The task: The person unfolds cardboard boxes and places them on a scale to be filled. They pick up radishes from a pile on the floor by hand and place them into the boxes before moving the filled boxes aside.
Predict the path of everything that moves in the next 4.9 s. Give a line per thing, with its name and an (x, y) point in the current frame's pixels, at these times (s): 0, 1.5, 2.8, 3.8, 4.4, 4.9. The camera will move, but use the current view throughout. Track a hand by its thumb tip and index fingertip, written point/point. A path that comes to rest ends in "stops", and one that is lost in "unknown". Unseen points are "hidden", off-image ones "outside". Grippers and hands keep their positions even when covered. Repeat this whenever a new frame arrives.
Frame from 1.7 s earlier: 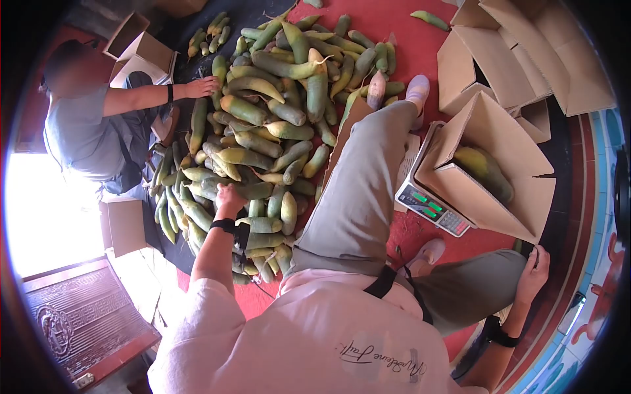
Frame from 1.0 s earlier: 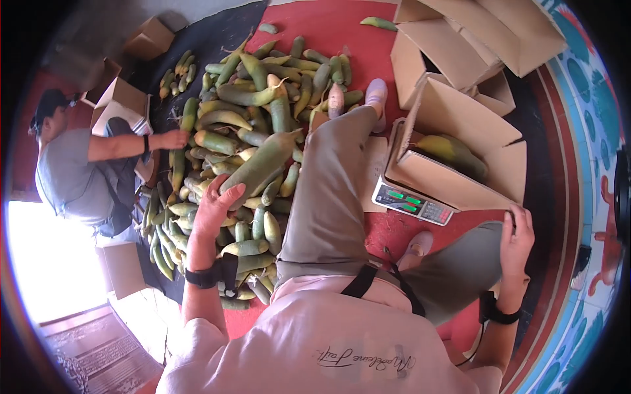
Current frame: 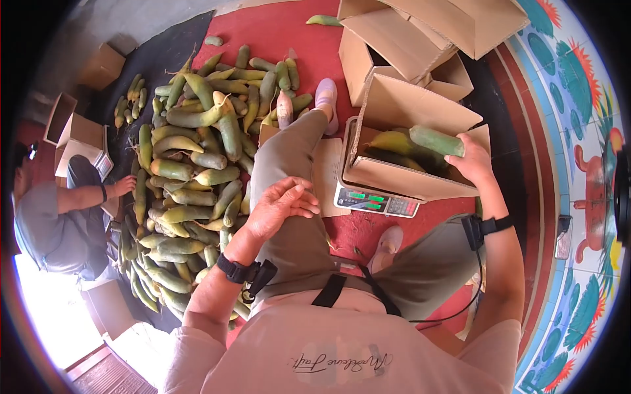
green radish: (436, 141) (419, 128) stops
long green radish with yellow tip: hidden (226, 244) (235, 244) (237, 196) (387, 188) (395, 124)
left hand: (298, 185)/(310, 187) (224, 253)/(219, 248) (234, 238)/(223, 229) (175, 220)/(180, 193) (294, 196)/(307, 184) (295, 193)/(311, 184)
right hand: (451, 158)/(462, 137) (487, 206)/(488, 199) unknown

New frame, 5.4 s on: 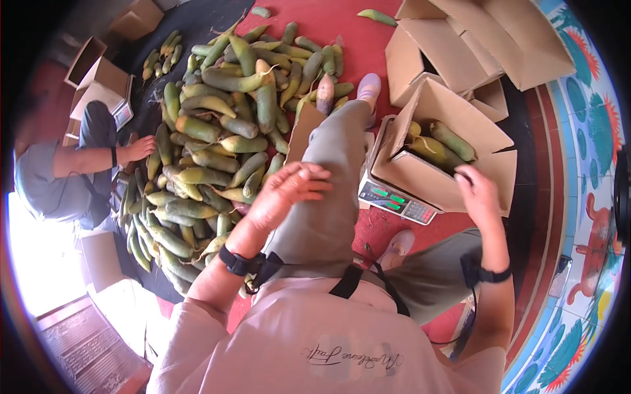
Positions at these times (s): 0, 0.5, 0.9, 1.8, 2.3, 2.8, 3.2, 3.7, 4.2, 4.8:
green radish with yellow patches: hidden hidden (224, 223) (225, 199) (366, 231) (468, 186) (484, 176) (468, 176) hidden hidden
left hand: (302, 170)/(317, 170) (227, 198)/(228, 198) (229, 232)/(221, 228) (220, 210)/(208, 212) (335, 245)/(333, 223) (345, 202)/(348, 195) (289, 192)/(299, 196) (250, 191)/(258, 198) (230, 219)/(230, 222) (230, 253)/(214, 240)
right hand: (462, 177)/(462, 173) (504, 226)/(504, 221) (502, 227)/(503, 222) (503, 228)/(503, 223) (427, 266)/(440, 227) (492, 226)/(494, 206) (504, 192)/(507, 190) (477, 177)/(484, 174) (486, 183)/(488, 180) (505, 215)/(506, 210)

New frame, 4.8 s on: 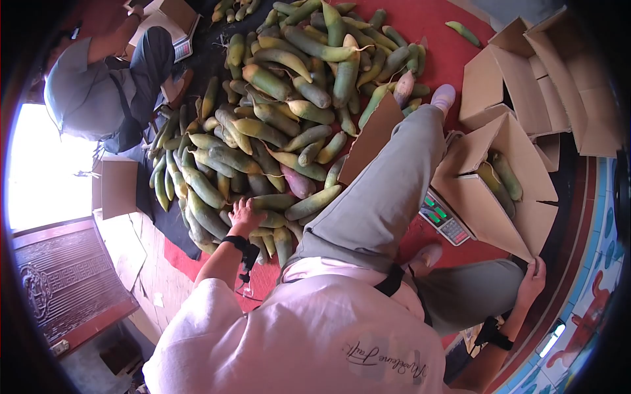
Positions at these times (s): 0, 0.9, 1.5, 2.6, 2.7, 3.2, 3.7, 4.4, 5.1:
plump green radish: (273, 202) (273, 202) (273, 202) (270, 195) (271, 197) (281, 163) (478, 218) (481, 207) (499, 199)
left hand: (265, 216)/(251, 198) (260, 229)/(254, 196) (265, 228)/(257, 196) (244, 198)/(243, 194) (243, 199)/(242, 197) (269, 154)/(267, 163) (498, 232)/(475, 241) (468, 163)/(468, 181) (432, 155)/(436, 180)
right hand: (535, 261)/(536, 257) (534, 263)/(534, 260) (534, 266)/(534, 262) (533, 268)/(533, 264) (533, 266)/(534, 263) (534, 263)/(536, 260) (498, 282)/(532, 257) (494, 257)/(512, 230) (515, 222)/(522, 210)

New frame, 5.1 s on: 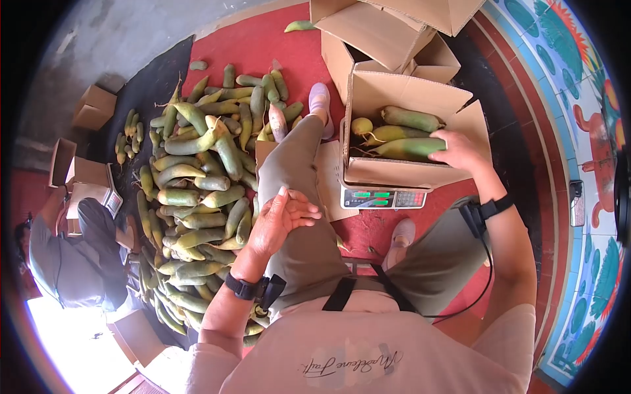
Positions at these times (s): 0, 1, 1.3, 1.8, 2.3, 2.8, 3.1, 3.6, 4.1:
tapered yellow-green radish: (249, 240) (249, 240) (249, 240) (249, 240) (251, 241) (250, 241) (249, 243) (252, 249) (237, 246)
left hand: (281, 188)/(305, 201) (212, 235)/(228, 238) (229, 254)/(234, 257) (240, 248)/(241, 247) (235, 249)/(226, 242) (231, 252)/(223, 240) (229, 254)/(222, 244) (247, 268)/(240, 268) (226, 271)/(220, 279)
right hand: (435, 158)/(437, 139) (492, 184)/(492, 177) (490, 185)/(489, 178) (489, 186)/(489, 179) (490, 185)/(489, 179) (490, 185)/(489, 179) (488, 183)/(488, 178) (490, 186)/(490, 180) (494, 190)/(494, 185)

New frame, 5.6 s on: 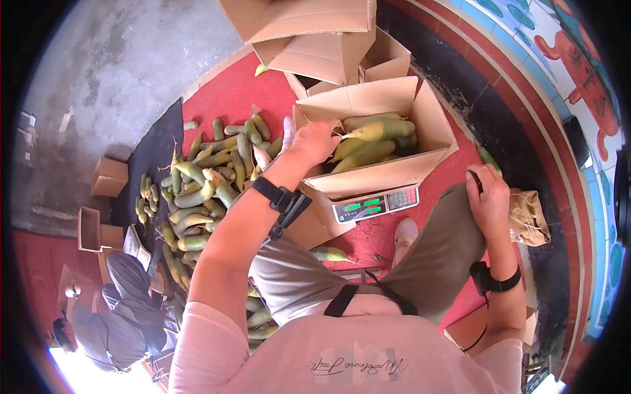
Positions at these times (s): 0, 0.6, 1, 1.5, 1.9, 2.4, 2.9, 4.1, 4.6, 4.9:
long pale green radish: (280, 291) (280, 291) (280, 291) (280, 291) (280, 291) (280, 291) (280, 291) hidden (204, 252) (247, 236)
left hand: (338, 138)/(334, 128) (247, 193)/(241, 182) (248, 206)/(230, 191) (244, 207)/(225, 193) (241, 237)/(227, 226) (281, 263)/(274, 257) (277, 277)/(275, 275) (281, 284)/(280, 276) (186, 265)/(180, 258) (195, 257)/(198, 240)
right hand: (471, 177)/(474, 171) (465, 172)/(466, 166) (462, 172)/(463, 166) (457, 170)/(457, 164) (453, 168)/(453, 161) (464, 170)/(463, 163) (471, 173)/(471, 165) (462, 172)/(461, 166) (458, 174)/(459, 167) (388, 242)/(388, 212)

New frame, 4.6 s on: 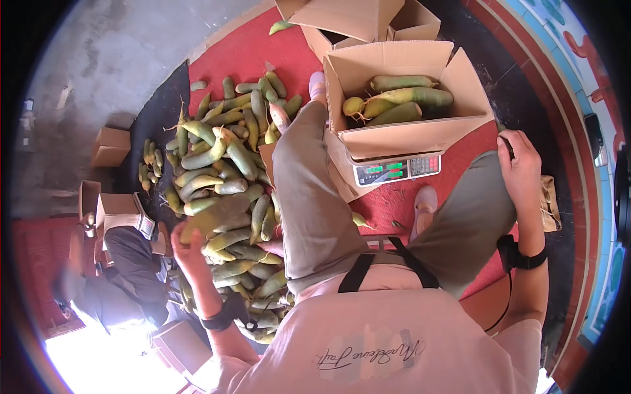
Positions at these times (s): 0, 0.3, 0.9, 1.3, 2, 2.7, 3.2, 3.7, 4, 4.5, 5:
long pale green radish: (217, 215) (274, 193) (394, 132) (397, 78) (372, 92) stops
left hand: (197, 231)/(190, 223) (214, 218)/(216, 198) (290, 188)/(310, 184) (294, 185)/(312, 182) stops
right hand: (503, 141)/(505, 135) (444, 201)/(447, 169) (432, 159)/(437, 116) (412, 84)/(418, 63) (418, 91)/(417, 82) (511, 135)/(511, 127) (511, 135)/(511, 128) (510, 132)/(509, 126) stops

